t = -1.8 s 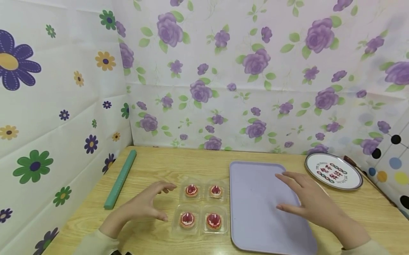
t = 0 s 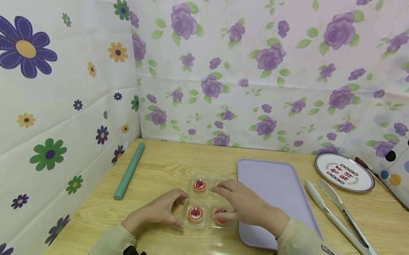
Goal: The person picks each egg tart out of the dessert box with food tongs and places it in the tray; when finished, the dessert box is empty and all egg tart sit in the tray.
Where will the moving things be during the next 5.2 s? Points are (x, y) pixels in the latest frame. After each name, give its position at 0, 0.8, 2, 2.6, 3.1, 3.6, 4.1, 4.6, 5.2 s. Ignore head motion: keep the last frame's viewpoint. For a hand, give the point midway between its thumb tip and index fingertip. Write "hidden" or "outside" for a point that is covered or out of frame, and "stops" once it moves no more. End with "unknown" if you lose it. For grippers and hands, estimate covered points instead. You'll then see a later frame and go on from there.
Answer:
clear plastic dessert box lid: (195, 213) (195, 213) (194, 212) (196, 211) (198, 205) (205, 195) (218, 194) (222, 199) (215, 205)
left hand: (185, 210) (185, 211) (186, 212) (187, 211) (186, 209) (187, 208) (186, 203) (191, 197) (206, 205)
right hand: (210, 200) (189, 207) (187, 208) (187, 203) (191, 201) (200, 191) (212, 190) (218, 196) (218, 200)

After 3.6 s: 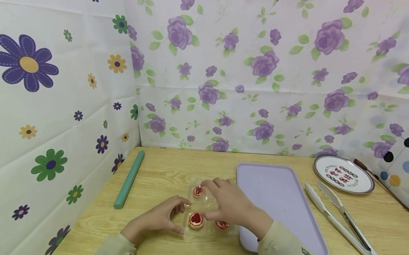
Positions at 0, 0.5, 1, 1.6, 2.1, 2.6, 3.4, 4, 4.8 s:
clear plastic dessert box lid: (204, 200) (217, 199) (221, 203) (214, 210) (213, 216) (209, 223) (194, 242) (185, 248) (183, 248)
left hand: (186, 214) (186, 209) (191, 203) (205, 210) (207, 214) (203, 217) (190, 237) (183, 243) (183, 243)
right hand: (199, 197) (210, 195) (217, 201) (217, 205) (217, 209) (213, 216) (203, 239) (196, 246) (197, 247)

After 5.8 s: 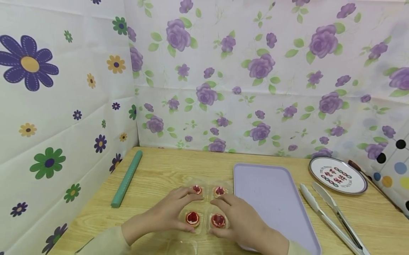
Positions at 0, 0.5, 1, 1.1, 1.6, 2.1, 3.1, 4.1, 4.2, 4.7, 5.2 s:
clear plastic dessert box lid: (218, 221) (218, 221) (218, 221) (218, 221) (218, 220) (218, 220) (220, 212) (221, 215) (222, 216) (223, 222) (221, 234)
left hand: (197, 212) (204, 212) (207, 215) (208, 216) (208, 216) (208, 217) (206, 211) (214, 213) (214, 213) (214, 218) (213, 228)
right hand: (207, 213) (213, 210) (213, 217) (213, 217) (212, 218) (209, 216) (213, 206) (219, 209) (221, 209) (227, 214) (229, 227)

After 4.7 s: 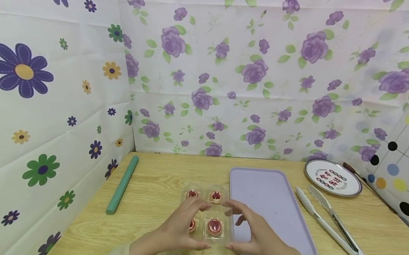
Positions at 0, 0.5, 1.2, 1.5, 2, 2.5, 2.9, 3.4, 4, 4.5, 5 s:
clear plastic dessert box lid: (218, 227) (217, 238) (218, 249) stops
left hand: (210, 222) (208, 233) (211, 244) (209, 246) (209, 246) (205, 240) (197, 228) (188, 202) (182, 185) (182, 190) (182, 192)
right hand: (222, 218) (225, 231) (225, 247) (222, 251) (222, 252) (225, 246) (225, 235) (220, 214) (207, 192) (194, 183) (188, 186)

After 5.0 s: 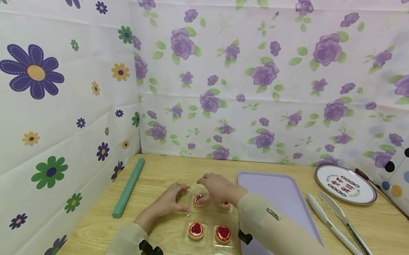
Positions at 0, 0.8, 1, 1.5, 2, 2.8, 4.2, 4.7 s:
clear plastic dessert box lid: (200, 198) (199, 198) (198, 198) (199, 192) (201, 184) (206, 173) (203, 182) (203, 181)

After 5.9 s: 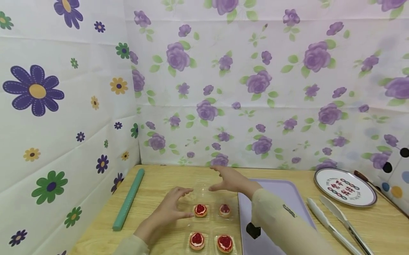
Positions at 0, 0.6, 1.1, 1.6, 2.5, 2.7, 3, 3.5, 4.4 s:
clear plastic dessert box lid: (225, 210) (225, 210) (225, 210) (225, 210) (225, 208) (225, 208) (225, 206) (226, 203) (229, 198)
left hand: (192, 199) (203, 198) (211, 204) (213, 207) (214, 207) (215, 208) (215, 207) (217, 207) (219, 207)
right hand: (207, 176) (211, 179) (217, 191) (218, 203) (217, 206) (217, 207) (216, 205) (216, 200) (221, 195)

